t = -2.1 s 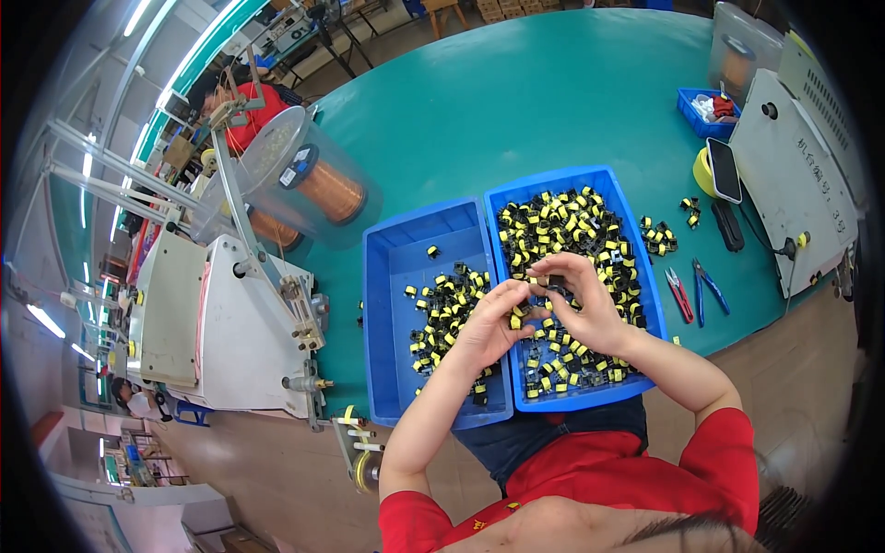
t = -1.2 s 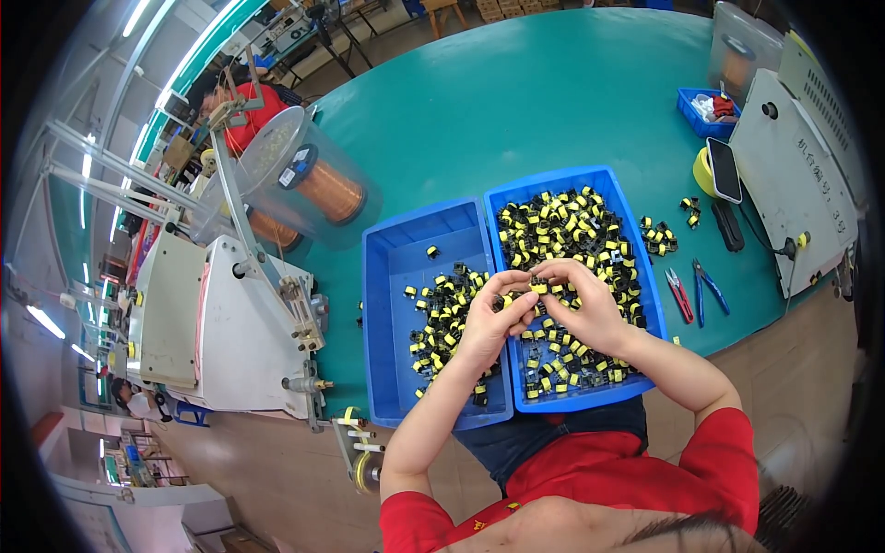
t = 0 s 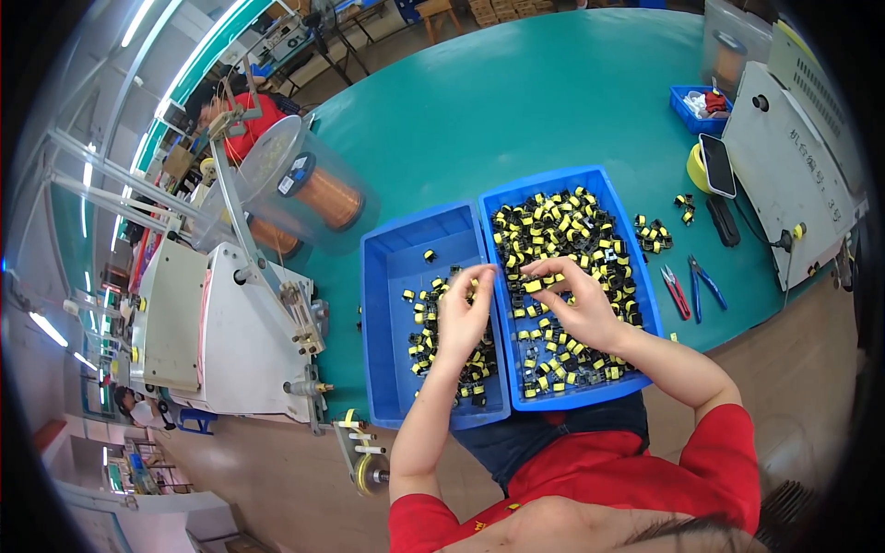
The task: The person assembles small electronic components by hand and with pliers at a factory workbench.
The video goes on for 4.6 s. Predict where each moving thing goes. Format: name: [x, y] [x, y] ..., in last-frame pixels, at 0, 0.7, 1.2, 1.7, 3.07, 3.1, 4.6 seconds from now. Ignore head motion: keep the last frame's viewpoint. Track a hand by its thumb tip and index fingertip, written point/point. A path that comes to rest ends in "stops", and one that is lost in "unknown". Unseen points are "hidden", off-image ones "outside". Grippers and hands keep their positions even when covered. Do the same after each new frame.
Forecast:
black bobbin with loose yellow tape: [532, 285] [523, 281] [530, 298] [529, 303] [520, 287] [523, 288] [542, 298]
left hand: [487, 276]/[485, 268] [526, 292]/[521, 274] [529, 296]/[516, 285] [527, 307]/[534, 283] [524, 292]/[512, 276] [526, 294]/[515, 277] [536, 302]/[545, 283]
right hand: [540, 292]/[538, 273] [540, 291]/[538, 279] [544, 297]/[550, 293] [548, 289]/[552, 292] [555, 281]/[567, 275] [552, 283]/[568, 271] [550, 287]/[574, 286]

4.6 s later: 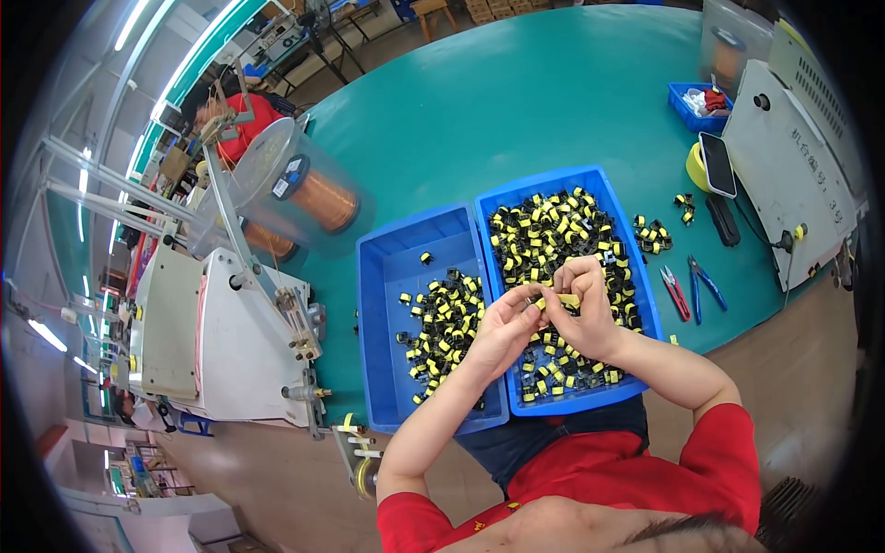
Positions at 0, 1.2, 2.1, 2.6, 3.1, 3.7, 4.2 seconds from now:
left hand: [533, 307]/[543, 287] [532, 307]/[539, 284] [531, 308]/[533, 283] [533, 304]/[538, 283] [534, 307]/[540, 284] [529, 305]/[537, 285] [515, 298]/[530, 283]
right hand: [548, 291]/[572, 291] [546, 286]/[570, 284] [541, 286]/[558, 279] [543, 293]/[565, 289] [539, 293]/[556, 283] [543, 286]/[550, 284] [540, 295]/[548, 297]

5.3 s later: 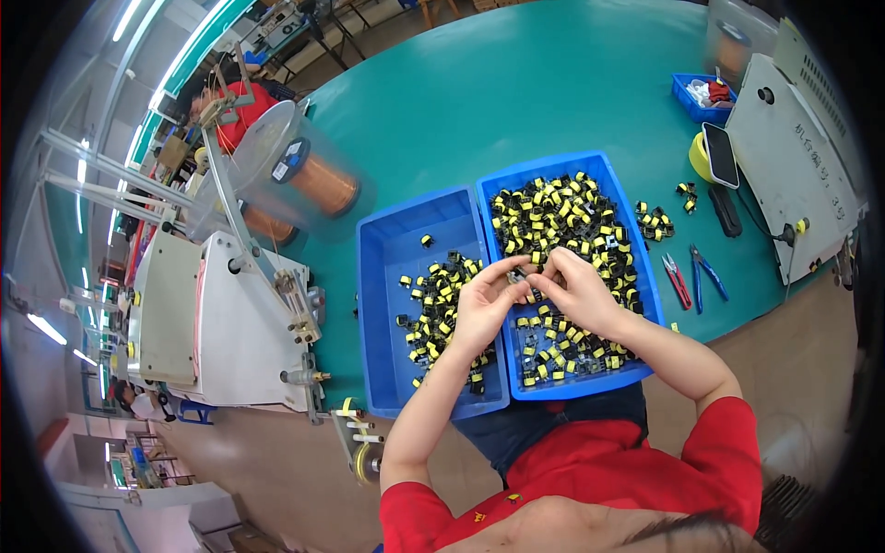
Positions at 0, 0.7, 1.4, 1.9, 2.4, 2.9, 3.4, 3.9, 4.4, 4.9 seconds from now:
black bobbin with loose yellow tape: [517, 276] [508, 271] [506, 274] [473, 264] hidden hidden hidden hidden hidden hidden
yellow-taped black bobbin: hidden hidden hidden hidden hidden [530, 281] [516, 273] [509, 285] [502, 296] [492, 295]
yellow-taped black bobbin: hidden hidden hidden hidden hidden hidden [535, 267] [530, 280] [505, 272] [499, 271]
left hand: [523, 281]/[522, 254] [494, 262]/[512, 248] [492, 262]/[515, 249] [474, 269]/[466, 257] [502, 272]/[501, 266] [532, 293]/[521, 268] [503, 272]/[512, 247] [520, 282]/[520, 269] [490, 263]/[517, 254] [486, 261]/[504, 255]
right hand: [534, 285]/[547, 283] [545, 340]/[525, 332] [545, 338]/[527, 331] [543, 343]/[527, 334] [544, 334]/[524, 322] [539, 295]/[532, 266] [536, 279]/[534, 255] [535, 291]/[532, 267] [537, 332]/[534, 300] [536, 328]/[530, 301]

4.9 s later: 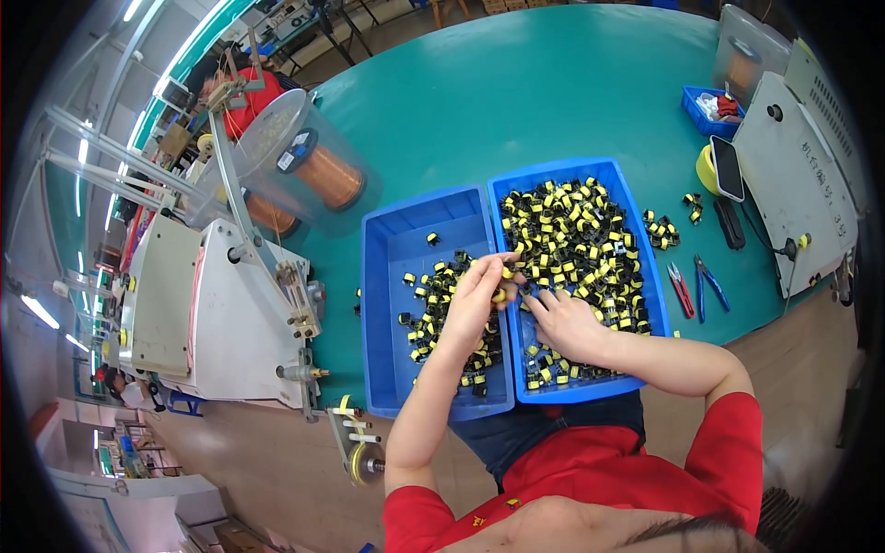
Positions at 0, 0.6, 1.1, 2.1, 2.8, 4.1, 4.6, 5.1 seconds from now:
pair of yellow-taped black bobbins: hidden hidden hidden hidden hidden hidden [529, 298] [530, 271]
left hand: [495, 262]/[513, 257] [473, 271]/[470, 267] [526, 290]/[510, 274] [534, 279]/[531, 272] [514, 267]/[535, 255] [476, 272]/[470, 261] [512, 280]/[506, 261] [517, 274]/[515, 252]
right hand: [539, 332]/[535, 304] [539, 329]/[536, 312] [540, 302]/[531, 283] [550, 290]/[546, 269] [554, 278]/[551, 247] [550, 328]/[535, 321] [539, 306]/[531, 291] [552, 271]/[542, 257]

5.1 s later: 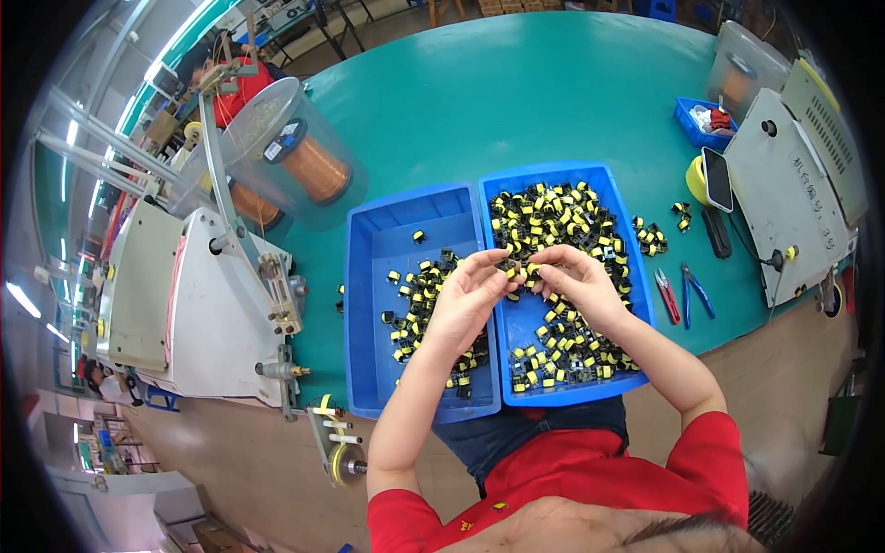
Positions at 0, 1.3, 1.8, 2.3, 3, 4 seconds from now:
pair of yellow-taped black bobbins: [520, 272] [503, 282] [504, 287] [496, 286] stops
left hand: [506, 275]/[505, 253] [502, 271]/[508, 253] [506, 271]/[511, 246] [491, 265]/[508, 248] [486, 263]/[506, 247] [485, 261]/[506, 248]
right hand: [542, 273]/[532, 259] [543, 369]/[519, 349] [544, 368]/[518, 323] [537, 371]/[517, 325] [530, 353]/[521, 324] [527, 353]/[519, 330]

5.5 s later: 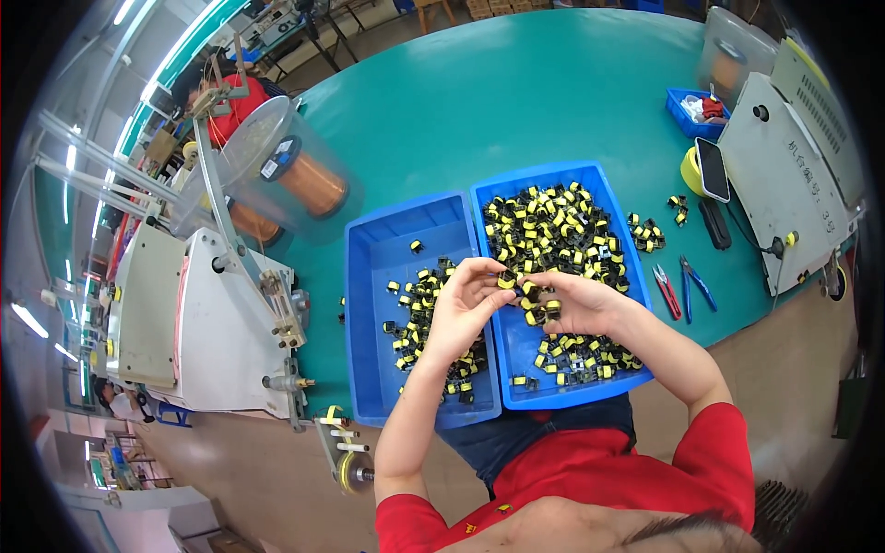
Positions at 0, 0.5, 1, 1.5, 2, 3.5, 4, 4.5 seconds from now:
handful of yellow-taped black bobbins: [538, 304] [537, 297] [540, 294] [544, 295] [530, 292] [516, 295] [494, 301] [509, 300]
left hand: [510, 294]/[502, 266] [495, 286]/[497, 261] [503, 281]/[503, 264] [512, 283]/[517, 273] [496, 276]/[512, 255] [525, 298]/[504, 286] [487, 276]/[506, 268] [534, 303]/[527, 285]
right hand: [534, 278]/[522, 284] [536, 264]/[520, 278] [541, 269]/[519, 273] [539, 263]/[523, 271] [550, 268]/[521, 277] [542, 277]/[535, 275] [551, 284]/[535, 268] [547, 281]/[534, 271]

